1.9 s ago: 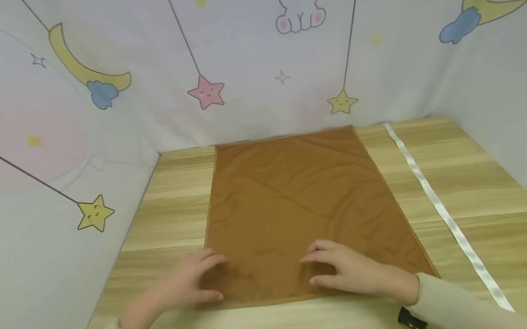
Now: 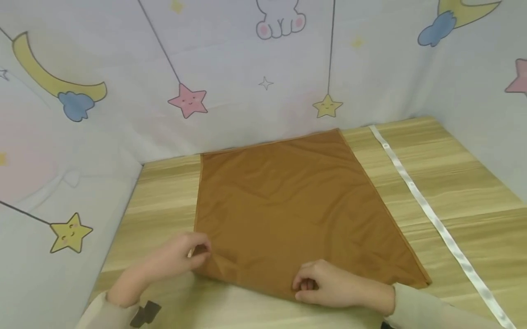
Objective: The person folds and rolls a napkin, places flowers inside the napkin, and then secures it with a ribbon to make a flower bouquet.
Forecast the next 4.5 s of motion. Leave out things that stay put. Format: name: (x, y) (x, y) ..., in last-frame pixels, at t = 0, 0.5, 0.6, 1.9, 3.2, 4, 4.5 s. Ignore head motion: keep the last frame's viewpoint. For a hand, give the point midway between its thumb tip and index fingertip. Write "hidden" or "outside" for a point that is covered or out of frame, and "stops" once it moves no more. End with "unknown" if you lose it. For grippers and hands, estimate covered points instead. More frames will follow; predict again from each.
brown satin napkin: (290, 214) (290, 212) (290, 212) (301, 202) (317, 195) (321, 193) (323, 192)
left hand: (207, 254) (219, 225) (220, 221) (263, 155) (301, 134) (310, 128) (313, 129)
right hand: (291, 293) (295, 283) (295, 280) (317, 225) (342, 204) (355, 192) (359, 187)

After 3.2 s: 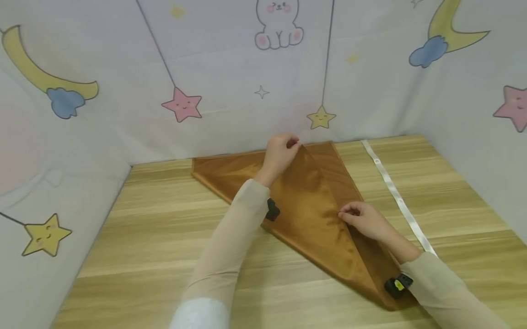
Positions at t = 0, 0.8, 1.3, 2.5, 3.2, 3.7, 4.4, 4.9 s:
brown satin napkin: (309, 203) (313, 200) (315, 200) (315, 195) (319, 194) (319, 193) (308, 183) (314, 190)
left hand: (295, 143) (304, 138) (307, 139) (318, 144) (322, 145) (324, 149) (327, 202) (327, 241)
right hand: (333, 213) (345, 202) (349, 197) (352, 192) stops

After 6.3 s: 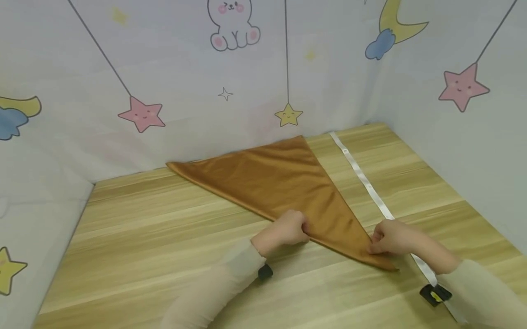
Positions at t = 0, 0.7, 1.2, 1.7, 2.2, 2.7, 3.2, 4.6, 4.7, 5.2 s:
left hand: (301, 236) (297, 234) (282, 228) (272, 224) (258, 215) (245, 208) (224, 196) (187, 176) (185, 176) (181, 174)
right hand: (366, 249) (377, 265) (380, 266) (381, 268) (381, 270) (381, 272) stops

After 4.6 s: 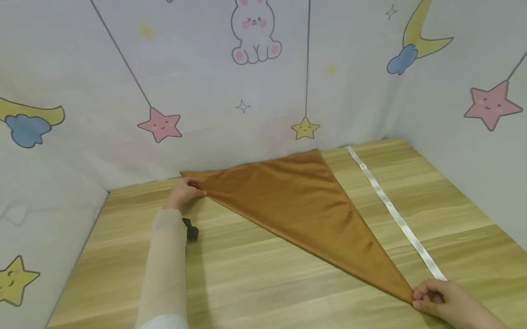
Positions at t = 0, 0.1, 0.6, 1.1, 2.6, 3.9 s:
left hand: (200, 186) (198, 186) (194, 183) (195, 182) (393, 301) (395, 296)

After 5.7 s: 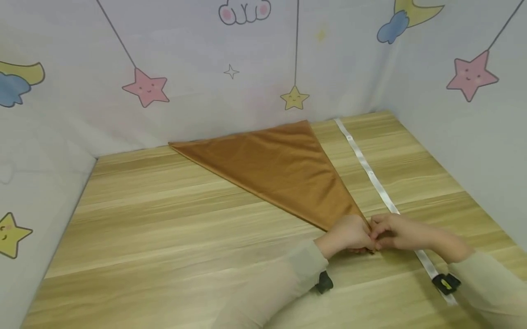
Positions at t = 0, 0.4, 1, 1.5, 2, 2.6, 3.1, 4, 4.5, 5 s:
left hand: (365, 247) (362, 246) (355, 242) (354, 242) (352, 240) (348, 242) (347, 239) (344, 238) (335, 236) (335, 235)
right hand: (366, 246) (364, 240) (360, 241) (357, 237) (354, 236) (349, 238) (345, 237) (343, 231) (342, 229) (338, 228)

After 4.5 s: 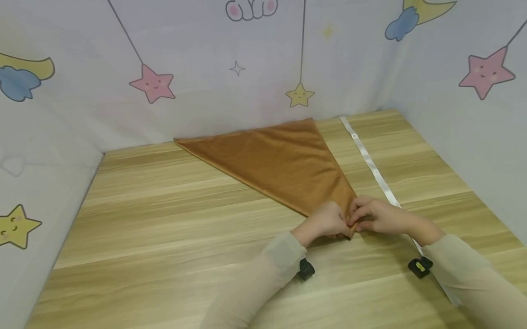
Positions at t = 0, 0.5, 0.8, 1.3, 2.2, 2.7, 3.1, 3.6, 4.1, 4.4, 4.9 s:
left hand: (339, 234) (339, 234) (337, 232) (338, 232) (335, 230) (328, 225) (329, 228) (324, 225) (322, 223) stops
right hand: (346, 228) (342, 227) (343, 226) (341, 225) (336, 221) (337, 219) (331, 217) (328, 214) stops

